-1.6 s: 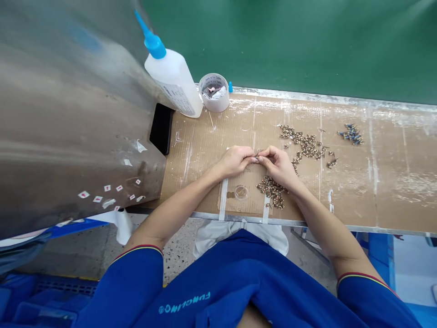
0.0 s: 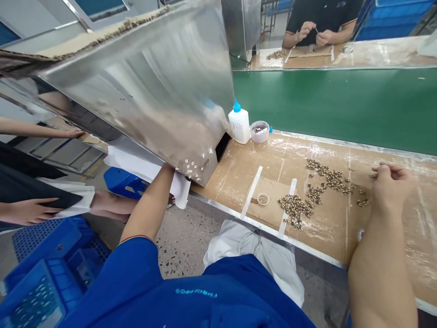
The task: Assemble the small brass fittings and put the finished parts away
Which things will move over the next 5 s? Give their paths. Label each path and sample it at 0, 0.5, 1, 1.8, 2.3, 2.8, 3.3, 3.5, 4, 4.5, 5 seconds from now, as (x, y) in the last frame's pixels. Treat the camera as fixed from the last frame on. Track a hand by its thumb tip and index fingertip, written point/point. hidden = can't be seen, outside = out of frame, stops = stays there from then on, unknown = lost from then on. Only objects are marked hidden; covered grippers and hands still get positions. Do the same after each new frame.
small blue fitting stem: hidden hidden hidden (278, 162) (276, 162) (277, 164) (278, 167) (280, 171) (284, 177) stops
wooden toothpick: hidden hidden hidden (282, 177) (263, 194) (261, 196) (264, 190) (271, 187) (286, 173) stops
right hand: (375, 171)/(378, 167) (368, 170)/(373, 166) (366, 170)/(367, 165) (282, 174)/(282, 180) (264, 192)/(264, 195) (262, 194)/(259, 199) (264, 187)/(265, 193) (275, 178)/(277, 185) (292, 168)/(293, 172) (289, 170)/(290, 174) (288, 171)/(287, 176)

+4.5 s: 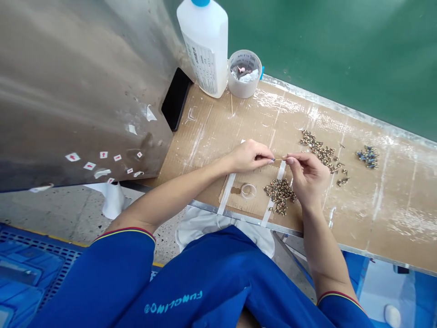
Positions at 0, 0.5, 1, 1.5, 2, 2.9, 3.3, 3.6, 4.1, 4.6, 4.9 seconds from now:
small brass cap: hidden hidden hidden hidden hidden (299, 152) (284, 153) (280, 153) (276, 155) (272, 161) (272, 161)
wooden toothpick: (280, 159) (280, 162) (280, 161) (261, 188) (276, 162) hidden hidden hidden hidden hidden hidden
left hand: (270, 162)/(272, 167) (271, 163)/(274, 167) (270, 161)/(274, 165) (270, 159)/(273, 163) (269, 156)/(269, 162) (270, 157)/(265, 162) (269, 157)/(265, 162) (268, 157)/(265, 161) (269, 157)/(266, 162) (266, 161)/(259, 167) (266, 161)/(259, 167)
right hand: (288, 156)/(285, 158) (289, 159)/(283, 163) (287, 160)/(281, 166) (269, 186)/(264, 190) (281, 168)/(275, 165) (299, 153)/(295, 152) (284, 155)/(280, 153) (278, 155)/(277, 155) (273, 158)/(273, 158) (270, 162)/(272, 167) (268, 163)/(272, 168)

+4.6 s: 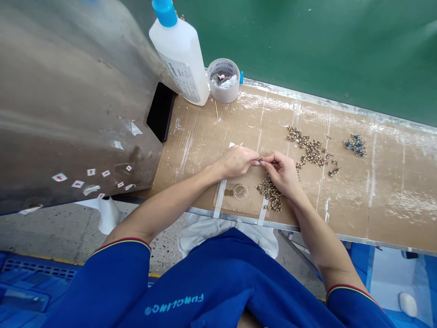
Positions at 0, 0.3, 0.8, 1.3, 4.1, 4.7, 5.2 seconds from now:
left hand: (256, 161)/(250, 167) (255, 161)/(250, 168) (260, 159)/(257, 163) (258, 159)/(253, 167) outside (66, 247)/(108, 247) (236, 149)/(227, 161)
right hand: (258, 162)/(261, 166) (256, 162)/(261, 167) (261, 158)/(264, 159) (257, 161)/(263, 165) (352, 136)/(347, 138) (395, 155)/(345, 149) (334, 154)/(320, 141)

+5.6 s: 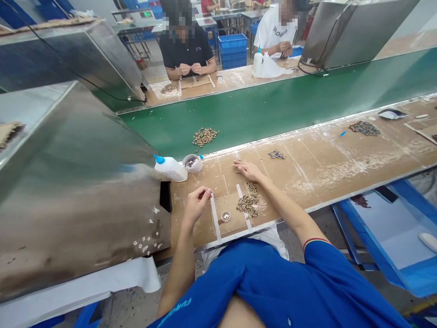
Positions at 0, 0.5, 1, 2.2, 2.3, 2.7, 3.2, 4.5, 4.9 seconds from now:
small heap of brass fittings: (204, 137) (204, 137) (204, 137) (236, 138) (238, 143) (245, 157) (250, 172) (235, 187) (244, 197)
left hand: (212, 190)/(211, 198) (224, 172)/(224, 167) (221, 144)/(210, 139) (228, 143)/(229, 140) (231, 145)/(233, 143) (238, 156)/(240, 156) (239, 170)/(242, 163) (251, 177)/(245, 164) (251, 184)/(252, 170)
right hand: (235, 167)/(231, 167) (238, 173)/(232, 176) (230, 136)/(229, 133) (228, 140)/(224, 145) (230, 140)/(226, 148) (236, 153)/(233, 158) (246, 155)/(240, 160) (246, 167)/(240, 165) (253, 181)/(251, 169)

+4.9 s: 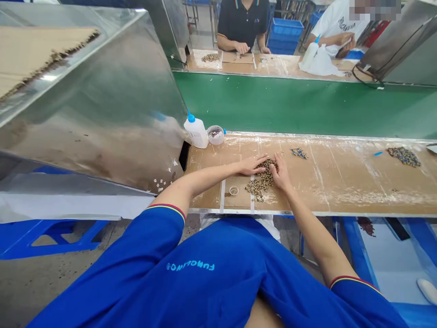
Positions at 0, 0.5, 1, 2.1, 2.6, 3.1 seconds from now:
compact heap of brass fittings: (256, 188) (253, 188) (262, 169) (268, 168) (265, 166) (264, 170)
loose batch of brass fittings: (266, 172) (269, 171) (269, 165) (273, 166) (267, 164) (266, 168)
small heap of brass fittings: (268, 166) (272, 167) (275, 163) (279, 163) (270, 162) (266, 166)
left hand: (266, 169)/(270, 158) (267, 170)/(271, 159) (272, 157)/(276, 154) (272, 158)/(277, 157) (263, 153)/(266, 152) (200, 171)/(195, 162)
right hand: (270, 167)/(270, 156) (242, 190)/(256, 175) (251, 172)/(265, 156) (255, 170)/(277, 155) (254, 172)/(271, 160) (265, 174)/(276, 163)

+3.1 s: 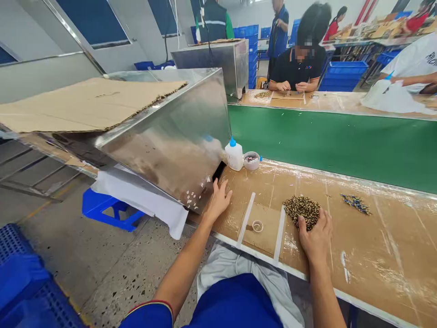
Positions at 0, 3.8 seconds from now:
left hand: (229, 191)/(227, 181) (170, 166)/(174, 164)

